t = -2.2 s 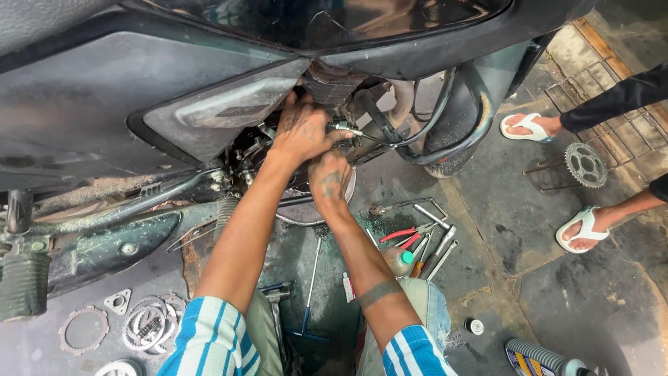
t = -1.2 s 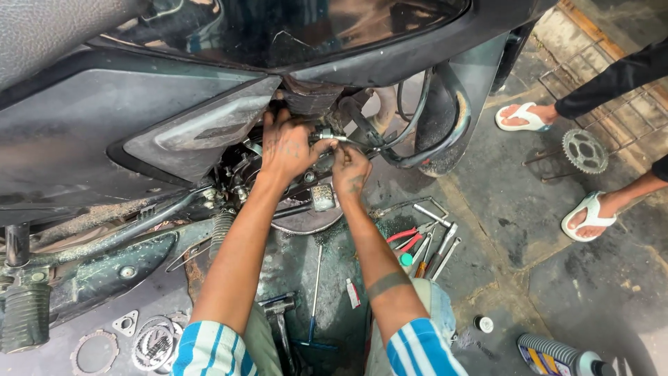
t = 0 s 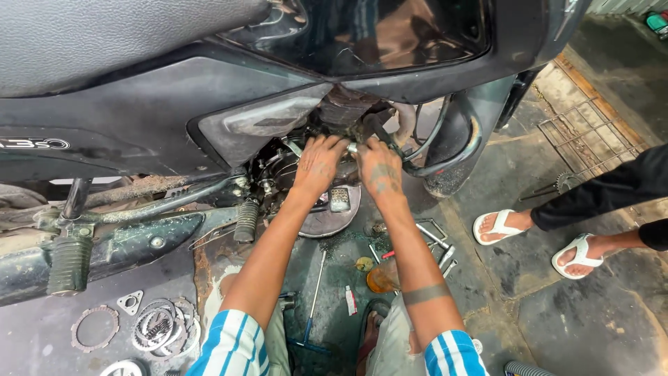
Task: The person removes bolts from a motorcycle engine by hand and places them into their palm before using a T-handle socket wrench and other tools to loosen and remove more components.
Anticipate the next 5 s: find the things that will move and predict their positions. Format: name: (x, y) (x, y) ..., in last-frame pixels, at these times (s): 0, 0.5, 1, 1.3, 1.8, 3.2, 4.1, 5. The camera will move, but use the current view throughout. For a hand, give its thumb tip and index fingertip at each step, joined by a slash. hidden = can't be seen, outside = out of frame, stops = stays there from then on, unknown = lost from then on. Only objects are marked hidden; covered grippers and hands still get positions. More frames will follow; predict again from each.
black clutch cable with metal adjuster: (355, 148) (359, 151) (358, 148) (357, 148) (356, 147) (357, 149) (369, 140) (378, 149)
left hand: (337, 154)/(346, 141) (346, 154)/(349, 140) (346, 148)/(350, 139) (343, 148)/(348, 141) (341, 149)/(346, 142) (342, 150)/(348, 142) (355, 145)/(358, 132) (353, 143)/(352, 134)
right hand: (355, 157)/(361, 152) (359, 157)/(365, 149) (366, 156)/(365, 150) (367, 157)/(365, 151) (372, 160)/(365, 151) (374, 165)/(367, 153) (382, 152)/(379, 141) (362, 155)/(363, 156)

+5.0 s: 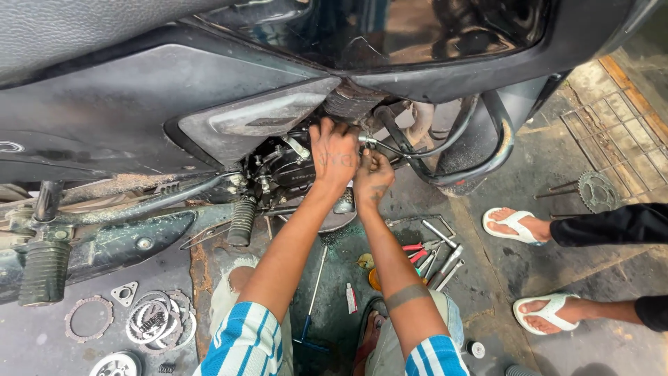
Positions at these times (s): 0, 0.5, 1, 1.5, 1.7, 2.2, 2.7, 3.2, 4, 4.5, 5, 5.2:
black clutch cable with metal adjuster: (384, 146) (387, 148) (389, 132) (394, 135) (392, 137) (393, 135) (392, 135) (389, 137) (391, 152) (394, 157) (395, 149) (395, 149)
left hand: (356, 141)/(355, 131) (359, 143)/(355, 133) (361, 143)/(354, 134) (363, 144)/(356, 130) (363, 144)/(357, 128) (361, 143)/(356, 125) (361, 143)/(356, 124) (359, 142)/(355, 123) (357, 147)/(353, 136) (360, 155)/(351, 137) (320, 156)/(334, 164) (307, 160)/(326, 168)
right hand: (366, 151)/(367, 151) (447, 149)/(440, 150) (414, 144)/(420, 139) (426, 139)/(423, 138) (431, 139)/(424, 143) (472, 127)/(443, 130) (467, 109)/(441, 128) (458, 104)/(443, 118) (462, 126)/(442, 134) (405, 186)/(400, 179) (324, 217)/(317, 203) (317, 203)/(312, 193)

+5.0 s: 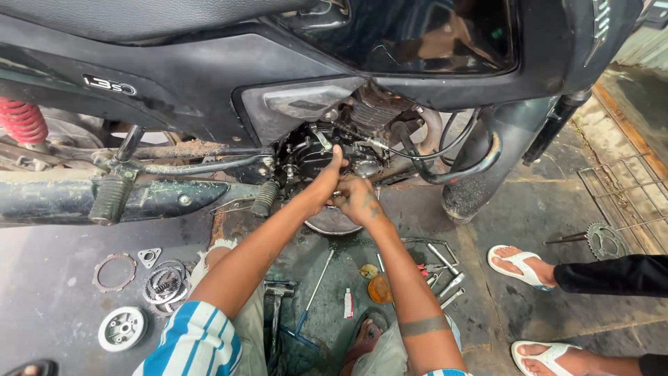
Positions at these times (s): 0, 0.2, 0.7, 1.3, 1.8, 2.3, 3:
small steel bolt: hidden (332, 187) (345, 164) (335, 143) (334, 146) (340, 149) hidden
small steel bolt: hidden hidden (323, 163) (302, 143) (302, 144) (307, 149) hidden
left hand: (336, 150)/(347, 166) (325, 155)/(339, 169) (325, 164)/(322, 161) (302, 149)/(299, 146) (300, 151)/(299, 148) (305, 157)/(303, 150) (320, 178)/(306, 171)
right hand: (332, 203)/(328, 190) (328, 192)/(325, 184) (339, 171)/(345, 159) (335, 150)/(338, 147) (333, 155)/(338, 142) (338, 152)/(344, 151) (336, 316)/(349, 315)

